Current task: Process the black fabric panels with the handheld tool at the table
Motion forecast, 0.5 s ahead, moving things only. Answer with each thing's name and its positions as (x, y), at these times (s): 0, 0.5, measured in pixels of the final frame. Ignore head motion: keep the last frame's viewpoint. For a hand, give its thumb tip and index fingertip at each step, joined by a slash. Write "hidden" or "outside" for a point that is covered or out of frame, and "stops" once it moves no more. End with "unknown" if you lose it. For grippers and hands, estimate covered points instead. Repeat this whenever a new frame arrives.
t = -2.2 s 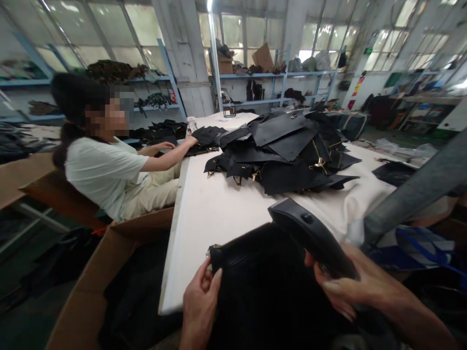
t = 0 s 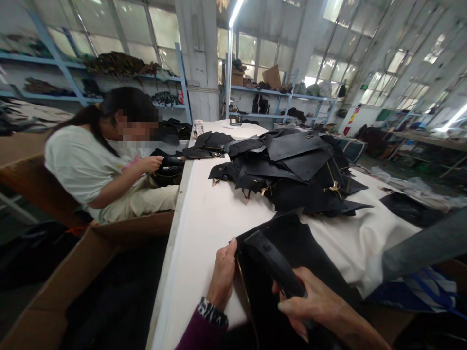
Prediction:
black handheld tool: (274, 266) (296, 254)
black fabric panel with zipper: (299, 272) (275, 283)
right hand: (280, 306)/(277, 293) (298, 292)/(291, 282)

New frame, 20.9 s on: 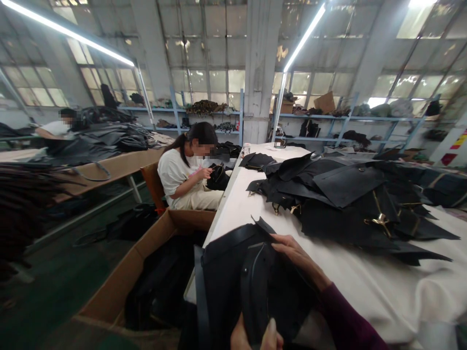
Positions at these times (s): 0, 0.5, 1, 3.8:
black fabric panel with zipper: (237, 287) (241, 285) (272, 298) (264, 299)
right hand: (273, 245)/(262, 238) (278, 258)/(267, 248) (282, 265)/(270, 256) (262, 243)/(264, 256)

